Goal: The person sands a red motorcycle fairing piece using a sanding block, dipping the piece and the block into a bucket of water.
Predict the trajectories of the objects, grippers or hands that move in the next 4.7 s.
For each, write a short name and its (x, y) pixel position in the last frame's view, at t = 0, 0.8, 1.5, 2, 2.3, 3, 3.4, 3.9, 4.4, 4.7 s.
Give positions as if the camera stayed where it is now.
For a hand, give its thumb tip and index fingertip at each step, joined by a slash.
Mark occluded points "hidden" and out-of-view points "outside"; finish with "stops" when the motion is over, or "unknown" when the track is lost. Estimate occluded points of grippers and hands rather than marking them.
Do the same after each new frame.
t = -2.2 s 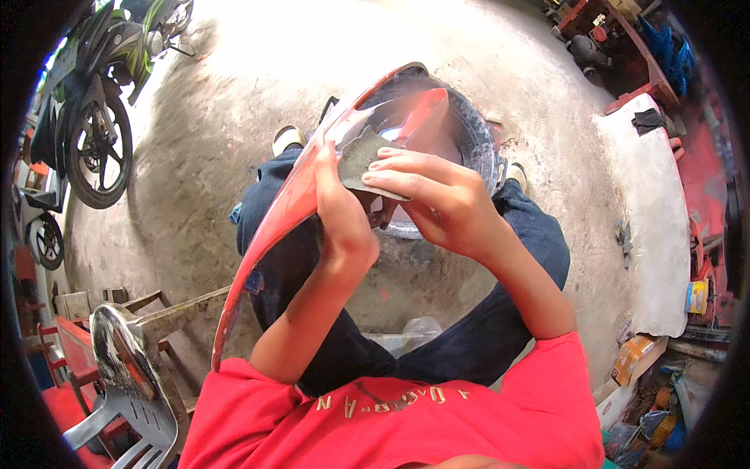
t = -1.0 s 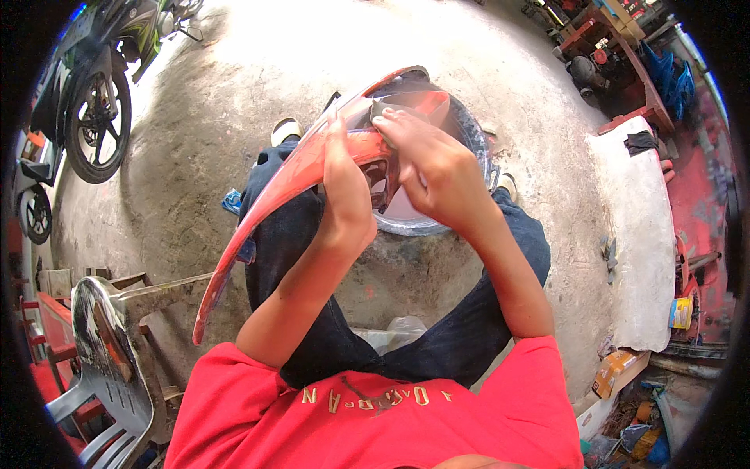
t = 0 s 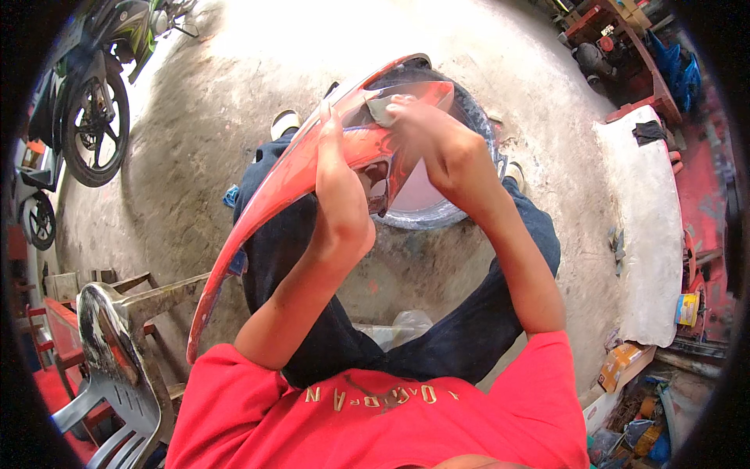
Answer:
red motorcycle fairing panel: (308, 158) (338, 147) (334, 143) (328, 141) (335, 141) (337, 150) (337, 147) (334, 151) (346, 146) (345, 148)
dark grey sandpaper piece: (381, 109) (393, 99) (445, 107) (462, 110) (434, 79) (370, 104) (355, 117) (352, 118) (402, 87) (401, 89)
left hand: (319, 115)/(364, 97) (307, 117)/(356, 107) (304, 116)/(340, 104) (294, 114)/(333, 103) (311, 109)/(355, 99) (316, 116)/(353, 105) (313, 116)/(355, 103) (312, 117)/(350, 106) (320, 116)/(358, 105) (318, 117)/(362, 108)
right hand: (401, 147)/(384, 116) (413, 128)/(397, 102) (406, 189)/(404, 186) (442, 115)/(444, 111) (439, 96)/(427, 78) (406, 136)/(379, 104) (395, 146)/(376, 111) (389, 151)/(373, 117) (400, 117)/(387, 102) (399, 121)/(388, 103)

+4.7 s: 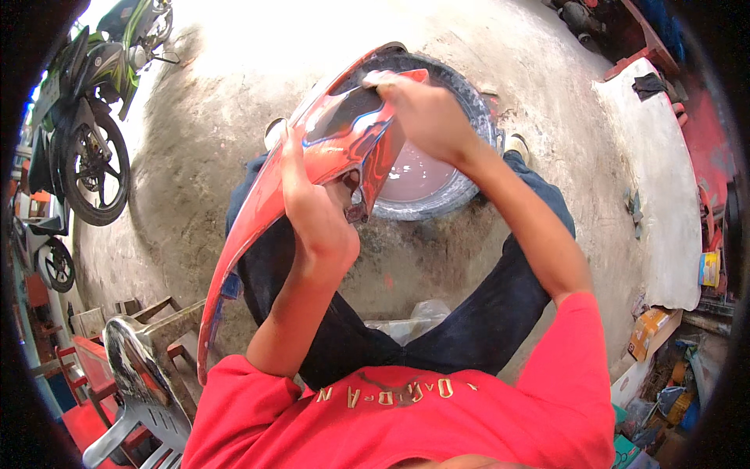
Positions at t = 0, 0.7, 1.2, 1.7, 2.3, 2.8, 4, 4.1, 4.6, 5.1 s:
red motorcycle fairing panel: (319, 156) (316, 156) (306, 161) (317, 158) (319, 148) (286, 145) (321, 161) (317, 165) (314, 163) (315, 153)
dark grey sandpaper piece: (369, 83) (392, 80) (320, 131) (378, 90) (390, 74) (324, 111) (415, 86) (413, 90) (401, 91) (363, 126)
left hand: (285, 131)/(329, 112) (268, 139)/(327, 114) (264, 143)/(323, 119) (285, 140)/(326, 116) (290, 135)/(327, 117) (301, 140)/(329, 126) (343, 143)/(374, 137) (339, 143)/(372, 134) (330, 146)/(368, 137) (332, 144)/(373, 140)
right hand: (373, 116)/(359, 100) (395, 102)/(385, 91) (363, 153)/(337, 139) (395, 111)/(378, 100) (391, 102)/(372, 86) (356, 129)/(336, 110) (417, 117)/(399, 103) (422, 112)/(410, 98) (416, 116)/(401, 100) (406, 138)/(384, 119)

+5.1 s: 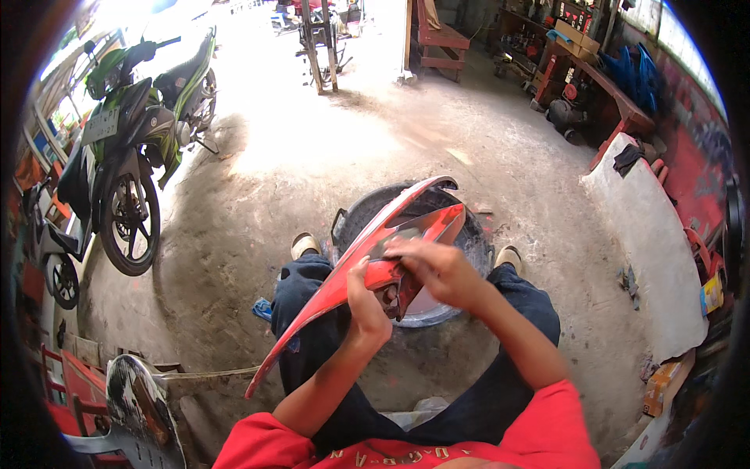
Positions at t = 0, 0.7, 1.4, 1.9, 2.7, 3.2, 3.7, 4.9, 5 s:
red motorcycle fairing panel: (347, 265) (350, 266) (354, 269) (369, 267) (392, 267) (361, 276) stops
dark grey sandpaper piece: (382, 249) (411, 228) (419, 217) (480, 209) (435, 226) (381, 246) (420, 213) (377, 251) (390, 240)
left hand: (360, 260)/(388, 259) (363, 258)/(394, 257) (361, 259)/(392, 258) (352, 256)/(381, 257) (357, 257)/(390, 256) (343, 259)/(377, 253) stops
right hand: (411, 258)/(397, 244) (422, 247)/(410, 233) (424, 236)/(416, 220) (491, 208)/(485, 220) (442, 259)/(438, 254) (401, 268)/(385, 249) (425, 241)/(413, 219) (407, 265)/(391, 248) (410, 260)/(394, 243)

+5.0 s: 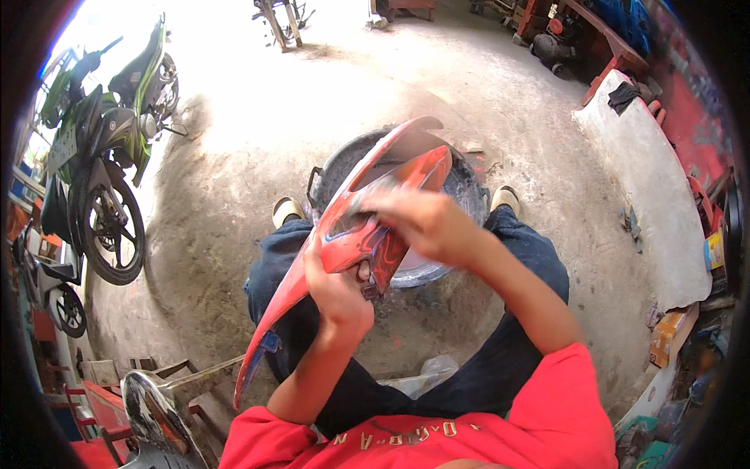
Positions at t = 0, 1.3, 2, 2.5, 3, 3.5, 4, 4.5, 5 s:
dark grey sandpaper piece: (361, 203) (380, 190) (354, 209) (367, 192) (372, 193) (365, 201) (363, 199) (365, 197) (357, 205)
left hand: (311, 234)/(345, 216) (315, 229)/(347, 213) (307, 231)/(344, 214) (301, 229)/(343, 216) (292, 231)/(343, 216) (300, 230)/(351, 217) stops
right hand: (389, 223)/(367, 206) (400, 216)/(382, 197) (383, 237)/(358, 211) (392, 213)/(366, 195) (393, 214)/(376, 194) (393, 217)/(370, 200) (391, 214)/(371, 200) (396, 213)/(373, 198) (387, 222)/(367, 208)

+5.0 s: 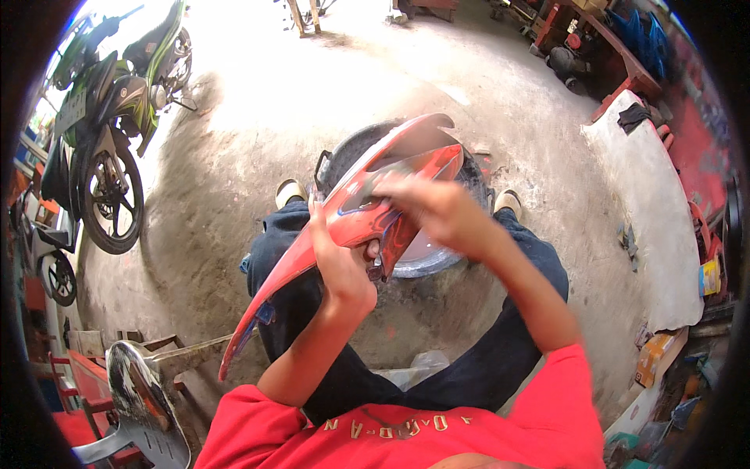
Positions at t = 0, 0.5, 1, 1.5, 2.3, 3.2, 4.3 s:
red motorcycle fairing panel: (340, 226) (347, 223) (341, 225) (345, 225) (349, 225) (355, 211) (343, 235)
dark grey sandpaper piece: (374, 185) (383, 179) (377, 185) (388, 171) (410, 160) (417, 158) hidden
left hand: (313, 203)/(359, 197) (322, 200)/(368, 194) (316, 200)/(363, 193) (315, 200)/(365, 192) (320, 202)/(373, 198) (322, 193)/(373, 183) (320, 219)/(355, 204)
right hand: (402, 206)/(383, 189) (413, 195)/(394, 179) (404, 205)/(385, 184) (415, 194)/(398, 174) (421, 183)/(402, 162) (423, 185)/(413, 167) (398, 246)/(402, 247)

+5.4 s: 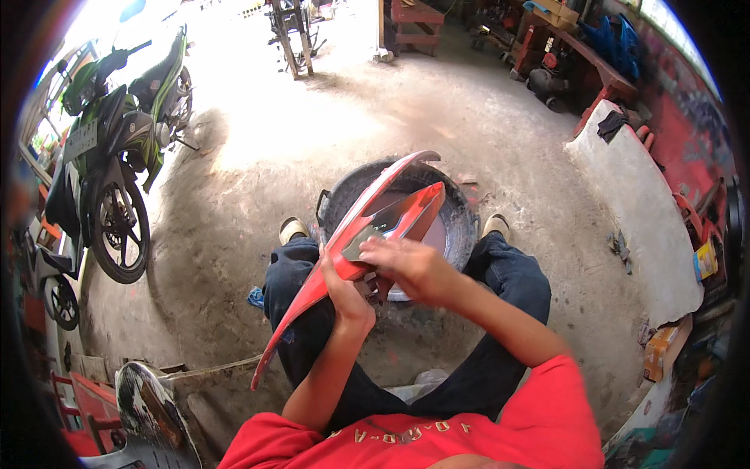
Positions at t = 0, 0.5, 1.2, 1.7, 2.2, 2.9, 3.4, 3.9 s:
dark grey sandpaper piece: (362, 244) (394, 211) (392, 213) (357, 250) (406, 202) (389, 208) (354, 254) (397, 199)
right hand: (387, 267)/(367, 253) (407, 238)/(392, 218) (409, 232)/(394, 215) (382, 273)/(360, 256) (416, 222)/(402, 208) (406, 228)/(389, 211) (384, 273)/(362, 259) (409, 220)/(395, 207)

